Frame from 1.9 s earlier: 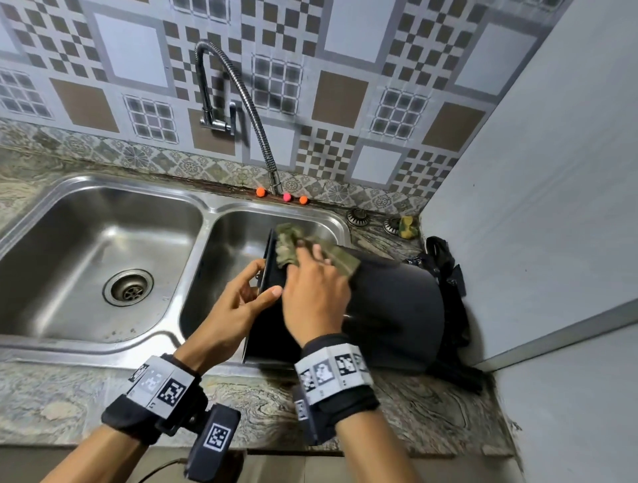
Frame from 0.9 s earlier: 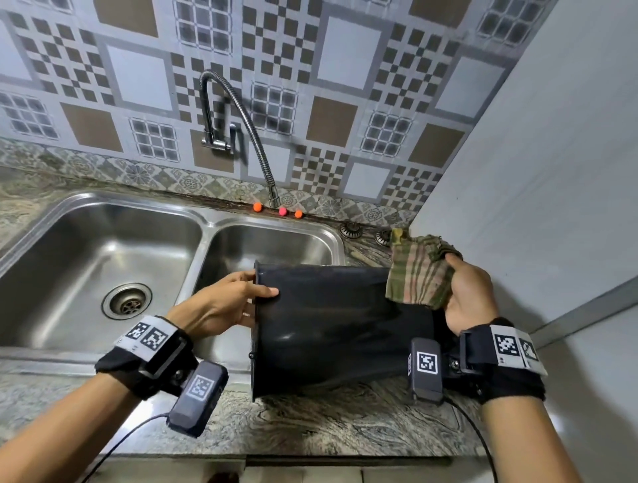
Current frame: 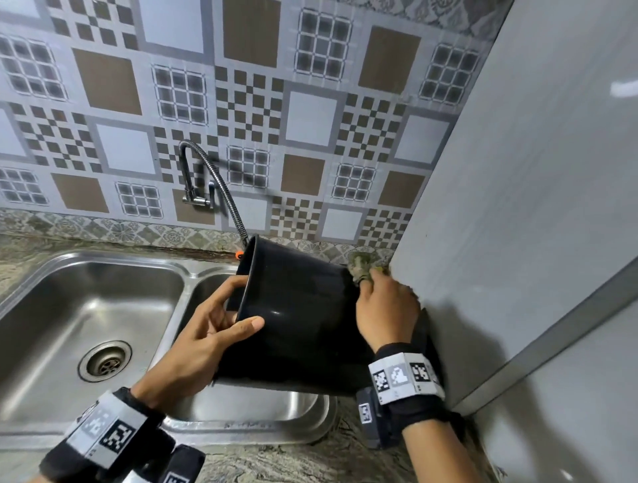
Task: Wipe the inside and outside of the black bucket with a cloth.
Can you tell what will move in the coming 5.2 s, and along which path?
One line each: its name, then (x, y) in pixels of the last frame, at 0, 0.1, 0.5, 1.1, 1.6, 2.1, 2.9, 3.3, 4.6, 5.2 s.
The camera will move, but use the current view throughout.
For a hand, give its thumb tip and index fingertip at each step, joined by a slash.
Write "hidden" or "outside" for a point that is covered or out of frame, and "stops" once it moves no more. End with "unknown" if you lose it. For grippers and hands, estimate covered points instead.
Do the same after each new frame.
black bucket: (319, 321) (318, 327) (311, 331) (319, 347) (308, 365) (316, 369) (329, 370) (303, 380) (322, 360) (326, 364)
green plaid cloth: (364, 266) (327, 264) (291, 250) (395, 291) (356, 316) (411, 314) (268, 320) (345, 322) (369, 324) (280, 336)
left hand: (261, 323)/(268, 286) (267, 326)/(273, 293) (256, 327)/(256, 297) (252, 343)/(251, 317) (251, 322)/(255, 341) (249, 351)/(253, 328) (254, 383)/(253, 339) (254, 341)/(260, 347) (266, 366)/(261, 340) (266, 388)/(256, 350)
right hand: (368, 276)/(366, 268) (335, 276)/(334, 269) (310, 244)/(306, 263) (410, 282)/(406, 299) (362, 326)/(364, 319) (430, 308)/(422, 321) (250, 332)/(252, 321) (362, 307)/(351, 313) (346, 338)/(354, 313) (293, 321)/(280, 323)

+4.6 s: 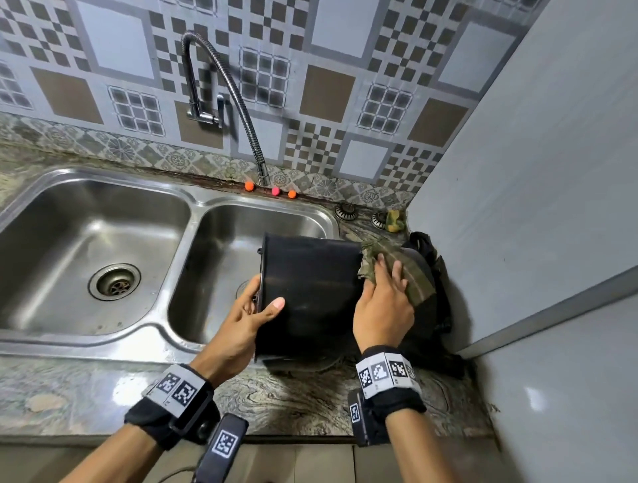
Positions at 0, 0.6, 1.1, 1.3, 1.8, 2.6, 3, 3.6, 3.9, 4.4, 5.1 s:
black bucket: (341, 299) (345, 303) (337, 308) (339, 307) (340, 287) (334, 301) (332, 302) (334, 312) (353, 313) (340, 314) (274, 272)
green plaid cloth: (394, 267) (302, 272) (455, 259) (464, 261) (401, 258) (325, 245) (457, 262) (421, 254) (307, 261) (318, 249) (439, 202)
left hand: (284, 300)/(277, 274) (283, 322)/(272, 283) (271, 289)/(275, 272) (271, 291)/(275, 270) (283, 282)/(280, 258) (273, 282)/(277, 273) (273, 283)/(277, 264) (282, 304)/(284, 275) (306, 317)/(297, 279) (292, 309)/(292, 275) (211, 238)/(222, 214)
right hand: (368, 279)/(378, 255) (316, 257)/(303, 258) (474, 253)/(461, 261) (489, 254)/(475, 261) (388, 262)/(392, 247) (346, 239)/(333, 236) (485, 251)/(467, 243) (425, 270)/(419, 267) (302, 273)/(304, 256) (337, 244)/(323, 249) (458, 185)/(446, 190)

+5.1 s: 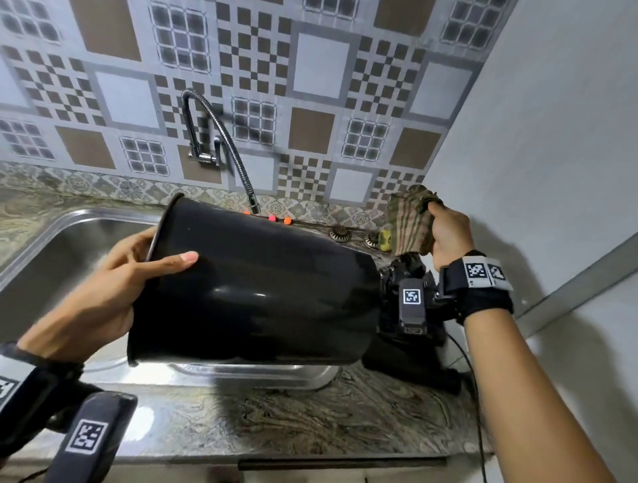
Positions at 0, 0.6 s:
black bucket: (254, 287) (245, 265)
green plaid cloth: (411, 219) (362, 249)
left hand: (197, 259)/(208, 238) (222, 249)/(232, 224)
right hand: (426, 203)/(415, 208) (361, 255)/(359, 262)

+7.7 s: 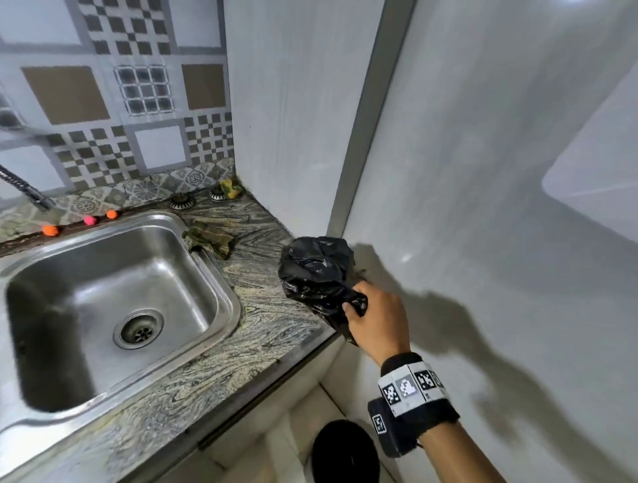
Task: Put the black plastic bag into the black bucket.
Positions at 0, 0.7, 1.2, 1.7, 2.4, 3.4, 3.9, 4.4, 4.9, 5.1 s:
black plastic bag: hidden hidden (450, 474) (445, 432) (402, 437) (400, 441) (402, 451) (397, 442) (386, 439) (372, 449)

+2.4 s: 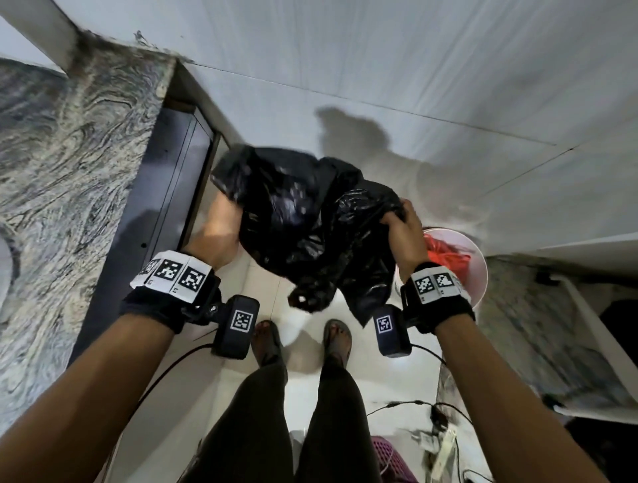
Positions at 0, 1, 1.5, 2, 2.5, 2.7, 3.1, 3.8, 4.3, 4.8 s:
black plastic bag: (314, 224) (314, 229) (329, 231) (321, 227) (318, 227) (318, 238) (293, 248) (304, 255) (310, 264) (316, 272)
left hand: (249, 172)/(268, 184) (285, 210)/(290, 209) (299, 243)/(285, 227) (292, 217)/(281, 205) (300, 270)/(308, 265) (294, 278)/(304, 274) (300, 285)/(303, 267) (303, 267)/(301, 257) (303, 272)/(303, 258) (288, 274)/(283, 273)
right hand: (378, 218)/(379, 205) (337, 231)/(316, 239) (350, 250)/(369, 231) (357, 229)/(368, 231) (339, 283)/(326, 266) (329, 288)/(315, 275) (316, 282)/(319, 269) (318, 265)/(313, 259) (318, 264)/(318, 253) (343, 256)/(348, 257)

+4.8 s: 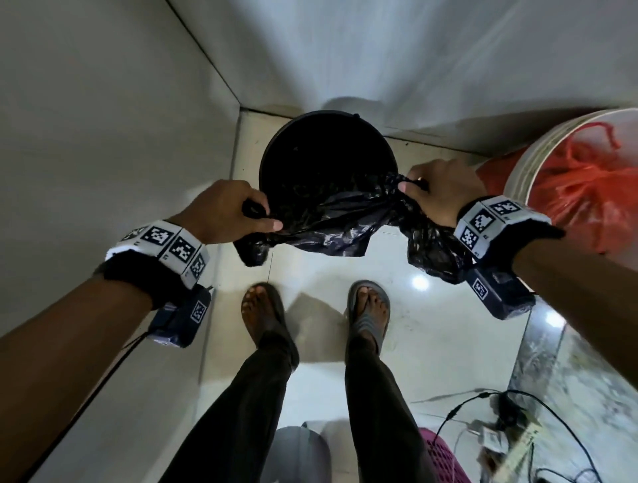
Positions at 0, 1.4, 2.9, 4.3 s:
black plastic bag: (339, 219) (330, 204) (324, 176) (320, 201)
left hand: (280, 226)/(268, 223) (246, 176)/(251, 172) (259, 176)/(269, 156) (257, 259)/(267, 247)
right hand: (398, 182)/(405, 185) (384, 197)/(371, 164) (383, 184)/(383, 158) (381, 282)/(376, 269)

